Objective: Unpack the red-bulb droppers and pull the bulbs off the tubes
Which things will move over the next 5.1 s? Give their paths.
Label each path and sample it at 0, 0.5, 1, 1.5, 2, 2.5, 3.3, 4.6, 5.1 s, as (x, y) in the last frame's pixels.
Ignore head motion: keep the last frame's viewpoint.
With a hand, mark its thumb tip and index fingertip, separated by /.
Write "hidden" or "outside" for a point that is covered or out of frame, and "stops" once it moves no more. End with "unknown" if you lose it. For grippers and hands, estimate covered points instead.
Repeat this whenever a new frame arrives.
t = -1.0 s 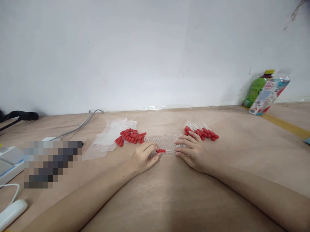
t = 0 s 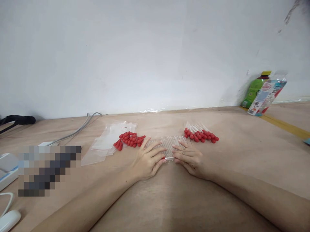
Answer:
red rubber dropper bulb: (151, 151) (132, 141) (116, 133) (118, 142) hidden hidden hidden hidden hidden
clear dropper tube: (170, 159) (181, 146) (188, 146) (185, 149) hidden hidden hidden hidden hidden
red rubber dropper bulb: hidden hidden hidden hidden hidden hidden (191, 135) (193, 138) (201, 142)
clear dropper tube: hidden hidden hidden hidden hidden hidden (183, 130) (146, 141) (145, 148)
left hand: (164, 159)/(166, 158) (152, 153)/(155, 152) (118, 134)/(115, 130) (122, 143)/(117, 140) (160, 160)/(159, 148) (174, 162)/(177, 146) (155, 151)/(160, 142) (138, 148)/(144, 140) (141, 147)/(144, 149)
right hand: (178, 160)/(172, 158) (191, 151)/(183, 147) (189, 141)/(186, 139) (183, 147)/(182, 142) (193, 135)/(192, 135) (188, 136)/(192, 134) (194, 138)/(190, 134) (197, 143)/(193, 138) (206, 145)/(199, 142)

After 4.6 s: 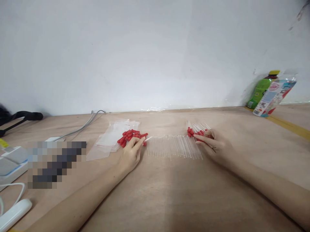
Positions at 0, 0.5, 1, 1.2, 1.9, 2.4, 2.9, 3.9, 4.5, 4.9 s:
red rubber dropper bulb: (196, 137) (204, 141) (202, 140) hidden hidden hidden hidden hidden hidden (193, 139)
clear dropper tube: (149, 139) (147, 145) hidden hidden hidden hidden hidden hidden hidden hidden
clear dropper with red bulb: hidden hidden hidden hidden (184, 128) (169, 122) (167, 112) stops
red rubber dropper bulb: hidden hidden hidden hidden (198, 126) (175, 151) (174, 152) (184, 154) (203, 138) (200, 139)
clear dropper tube: hidden hidden hidden hidden (190, 124) (163, 148) (169, 151) (168, 153) (151, 137) (150, 146)
left hand: (140, 146)/(147, 138) (144, 145)/(147, 146) (149, 149)/(153, 146) (150, 149)/(154, 146) (148, 146)/(151, 139) (156, 148)/(162, 141) (163, 153)/(167, 151) (157, 153)/(162, 152) (147, 143)/(151, 141) (148, 144)/(152, 144)
right hand: (200, 142)/(195, 137) (208, 144)/(202, 141) (204, 141)/(202, 143) (202, 138)/(201, 141) (200, 129)/(199, 126) (184, 153)/(176, 151) (174, 153)/(172, 151) (188, 152)/(184, 150) (205, 140)/(204, 140) (204, 140)/(205, 141)

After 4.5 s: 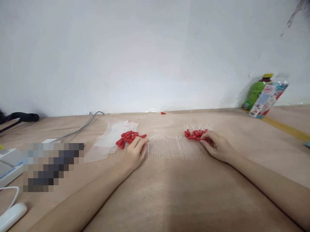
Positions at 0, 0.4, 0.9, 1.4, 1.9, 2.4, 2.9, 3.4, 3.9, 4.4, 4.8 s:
red rubber dropper bulb: hidden (191, 141) (191, 141) (191, 141) (191, 141) (191, 141) (191, 141) (191, 141) (191, 141) (202, 146) (207, 154)
clear dropper tube: (150, 139) (149, 147) hidden hidden hidden hidden hidden hidden hidden hidden hidden
red rubber dropper bulb: hidden hidden hidden (191, 130) (184, 151) (179, 155) (177, 158) (202, 137) hidden hidden hidden
clear dropper tube: hidden hidden hidden (186, 125) (169, 149) (170, 155) (171, 157) (151, 134) (150, 146) hidden hidden
left hand: (146, 144)/(150, 142) (147, 145)/(151, 145) (153, 149)/(154, 144) (152, 148)/(154, 145) (161, 156)/(161, 152) (166, 156)/(169, 153) (164, 158)/(168, 158) (143, 141)/(148, 135) (147, 144)/(151, 143) (152, 149)/(154, 143) (153, 151)/(155, 143)
right hand: (204, 141)/(202, 141) (203, 141)/(203, 142) (192, 132)/(193, 135) (191, 127)/(193, 132) (185, 152)/(185, 153) (176, 158)/(175, 153) (180, 158)/(177, 157) (204, 139)/(199, 136) (195, 141)/(191, 137) (207, 137)/(205, 135) (213, 145)/(210, 141)

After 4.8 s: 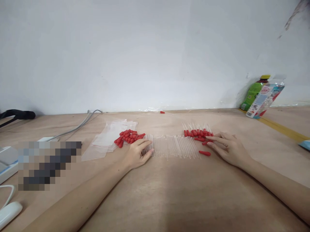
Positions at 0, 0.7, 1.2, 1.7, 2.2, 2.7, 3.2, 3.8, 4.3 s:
red rubber dropper bulb: (205, 153) (207, 144) (205, 153) stops
red rubber dropper bulb: hidden hidden hidden (204, 132) (182, 145) (174, 156) (172, 159) (186, 154) (201, 138)
clear dropper tube: hidden hidden hidden (200, 127) (167, 142) (167, 156) (167, 158) (162, 153) (152, 138)
left hand: (152, 149)/(154, 142) (152, 149)/(154, 144) (152, 149)/(154, 144) (151, 149)/(154, 144) (153, 149)/(157, 138) (162, 158)/(165, 155) (162, 159)/(165, 159) (153, 154)/(157, 153) (149, 140)/(154, 137)
right hand: (211, 145)/(208, 141) (208, 146)/(215, 147) (210, 138)/(212, 137) (204, 129)/(208, 134) (187, 144)/(186, 145) (171, 161)/(170, 153) (173, 158)/(172, 156) (188, 152)/(187, 151) (202, 139)/(200, 139)

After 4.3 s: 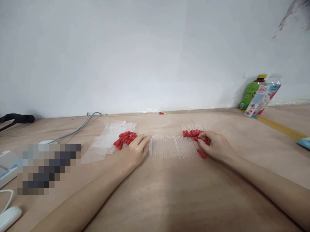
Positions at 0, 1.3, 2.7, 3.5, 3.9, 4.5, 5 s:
red rubber dropper bulb: hidden (195, 133) (174, 153) (168, 156) (171, 158) (192, 134) (202, 138)
clear dropper tube: hidden (190, 127) (163, 154) (164, 156) (166, 158) (157, 137) (156, 145)
left hand: (148, 141)/(153, 138) (153, 149)/(156, 141) (162, 156)/(165, 149) (163, 157)/(165, 154) (163, 158)/(165, 155) (151, 144)/(154, 141) (153, 146)/(157, 146)
right hand: (200, 139)/(199, 139) (192, 131)/(196, 134) (180, 153)/(174, 152) (169, 157)/(165, 154) (173, 160)/(168, 156) (194, 138)/(191, 136) (201, 139)/(202, 142)

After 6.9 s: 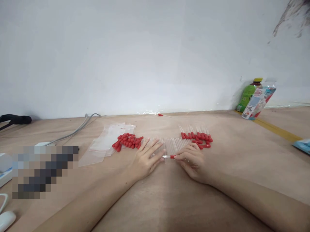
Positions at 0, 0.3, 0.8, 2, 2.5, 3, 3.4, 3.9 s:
red rubber dropper bulb: (173, 157) (174, 155) (172, 159) (205, 135) hidden hidden hidden hidden
clear dropper tube: (165, 157) (166, 155) (166, 159) (157, 148) hidden hidden hidden hidden
clear dropper with red bulb: hidden hidden hidden hidden hidden (201, 133) (194, 124) (169, 154)
left hand: (161, 158)/(166, 151) (163, 158)/(165, 155) (162, 159)/(165, 159) (153, 148)/(161, 141) (164, 160)/(163, 142) (170, 160)/(166, 143) (163, 156)/(162, 151) (161, 155)/(164, 151)
right hand: (180, 160)/(177, 162) (173, 159)/(170, 150) (174, 158)/(171, 157) (203, 138)/(203, 135) (202, 136)/(204, 138) (198, 134)/(199, 135) (201, 129)/(198, 128) (181, 154)/(175, 152)

